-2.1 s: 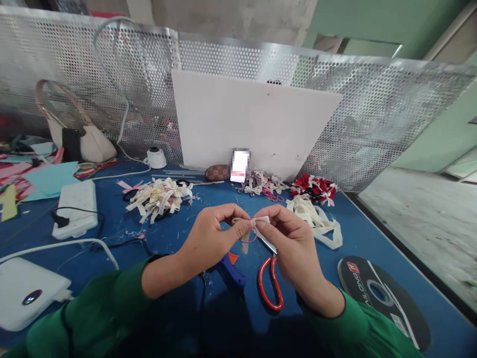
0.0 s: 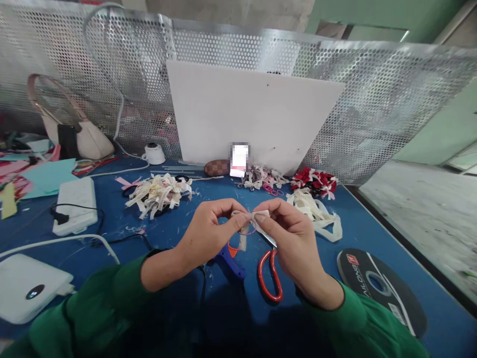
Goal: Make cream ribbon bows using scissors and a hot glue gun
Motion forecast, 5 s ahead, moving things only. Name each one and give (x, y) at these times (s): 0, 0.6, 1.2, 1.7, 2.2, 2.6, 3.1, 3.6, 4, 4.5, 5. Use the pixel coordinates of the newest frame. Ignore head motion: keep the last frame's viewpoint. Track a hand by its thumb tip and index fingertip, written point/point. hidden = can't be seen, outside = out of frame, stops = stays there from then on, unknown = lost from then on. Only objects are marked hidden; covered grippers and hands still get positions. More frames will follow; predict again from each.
cream ribbon bow on purple hair tie: (249, 220) (248, 220) (250, 218) (249, 220) (248, 220) (249, 219) (250, 219) (250, 216) (251, 217) (247, 219) (189, 168)
left hand: (252, 213)/(249, 227) (251, 216)/(248, 226) (253, 210)/(249, 221) (251, 209)/(248, 226) (250, 216)/(248, 228) (251, 209)/(249, 223) (250, 207)/(250, 223) (246, 202)/(242, 214) (247, 201)/(249, 218) (252, 214)/(250, 224) (187, 172)/(192, 169)
right hand: (257, 214)/(256, 216) (255, 214)/(254, 217) (258, 213)/(258, 215) (256, 214)/(255, 215) (253, 215)/(253, 218) (257, 213)/(257, 214) (258, 213)/(257, 215) (276, 200)/(263, 203) (261, 207)/(262, 215) (257, 210)/(255, 213) (264, 207)/(261, 198)

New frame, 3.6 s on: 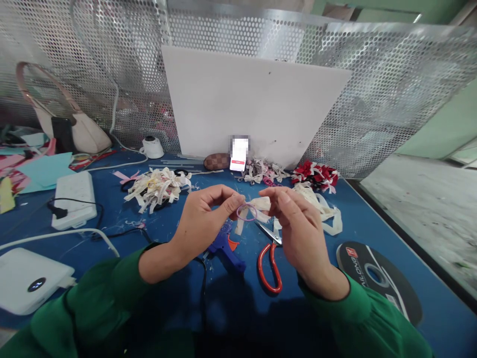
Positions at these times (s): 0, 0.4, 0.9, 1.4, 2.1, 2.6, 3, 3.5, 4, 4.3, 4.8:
cream ribbon bow on purple hair tie: (250, 210) (250, 211) (247, 213) (187, 161) (157, 180) hidden hidden hidden hidden hidden hidden
long cream ribbon strip: hidden hidden hidden hidden hidden hidden hidden (290, 209) (287, 209) (252, 242) (248, 217)
left hand: (246, 196)/(241, 208) (246, 194)/(248, 212) (252, 208)/(249, 218) (186, 166)/(191, 162) (173, 188)/(174, 183) (223, 217)/(227, 211) (241, 256)/(217, 273) (245, 263)/(221, 279) (245, 248)/(238, 249) (244, 237)/(242, 240) (210, 213)/(206, 219)
right hand: (277, 194)/(263, 197) (261, 201)/(262, 209) (257, 204)/(254, 207) (264, 201)/(261, 192) (275, 198)/(271, 191) (356, 173)/(357, 163) (347, 169)/(348, 163) (296, 211)/(287, 211) (286, 209)/(288, 215) (251, 242)/(252, 244) (292, 224)/(299, 232)

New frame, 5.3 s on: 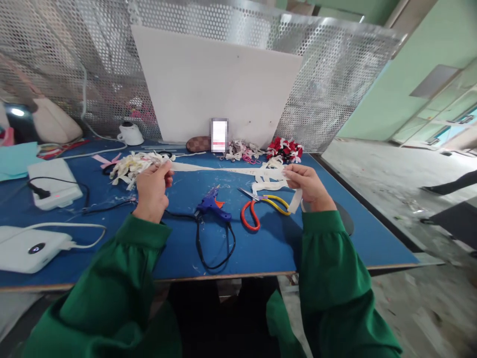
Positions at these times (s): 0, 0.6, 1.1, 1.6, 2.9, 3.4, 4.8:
long cream ribbon strip: (230, 170) (215, 205) (272, 231) (269, 231) (213, 195) (219, 203) (215, 214)
blue hot glue gun: (212, 205) (212, 205) (212, 205) (202, 205) (184, 196) stops
left hand: (172, 164)/(169, 169) (119, 189)/(117, 183) (200, 219)/(195, 216) (187, 206)/(185, 208) (226, 186)/(223, 194) (226, 196)/(224, 185) (230, 195)/(226, 202)
right hand: (284, 173)/(284, 176) (279, 207)/(282, 212) (329, 231)/(333, 250) (323, 237)/(325, 250) (238, 177)/(240, 186) (243, 181)/(245, 183) (232, 196)/(230, 193)

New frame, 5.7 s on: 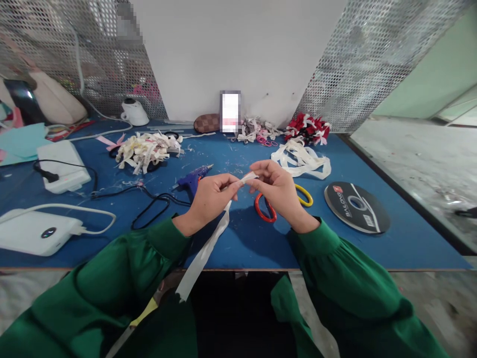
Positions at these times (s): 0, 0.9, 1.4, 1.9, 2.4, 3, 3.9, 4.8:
long cream ribbon strip: (228, 202) (229, 202) (227, 204) (228, 208) (227, 214) (231, 197) (225, 204) (225, 204)
left hand: (243, 182)/(241, 193) (242, 184)/(243, 191) (239, 182)/(238, 193) (239, 183)/(247, 188) (242, 186)/(250, 192) (245, 187)/(245, 194) (247, 187)/(246, 196) (228, 191)/(241, 190)
right hand: (246, 179)/(250, 172) (251, 175)/(250, 179) (248, 179)/(252, 184) (243, 183)/(248, 188) (245, 182)/(245, 181) (269, 165)/(269, 169) (256, 174)/(256, 179) (263, 169)/(263, 173)

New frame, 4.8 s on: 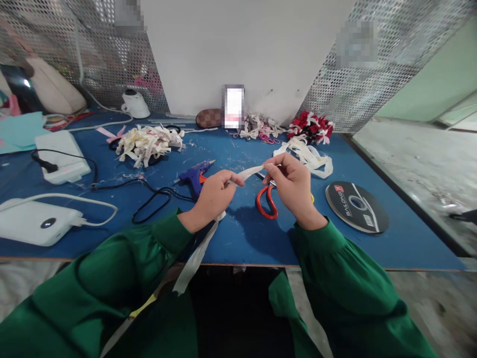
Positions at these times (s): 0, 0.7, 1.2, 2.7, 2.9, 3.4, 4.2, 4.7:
long cream ribbon strip: (227, 199) (228, 192) (228, 189) (223, 208) (223, 209) (225, 210) (221, 220) (214, 222)
left hand: (230, 187)/(243, 185) (248, 188)/(234, 188) (243, 184)/(239, 180) (241, 176)/(239, 184) (242, 178)/(241, 184) (246, 180)/(250, 181) (242, 181)/(241, 176) (245, 180)/(237, 186)
right hand: (267, 165)/(267, 169) (267, 165)/(268, 170) (264, 166)/(264, 171) (252, 177)/(253, 181) (244, 183)/(246, 186) (250, 178)/(249, 182) (262, 168)/(259, 173) (263, 168)/(260, 173)

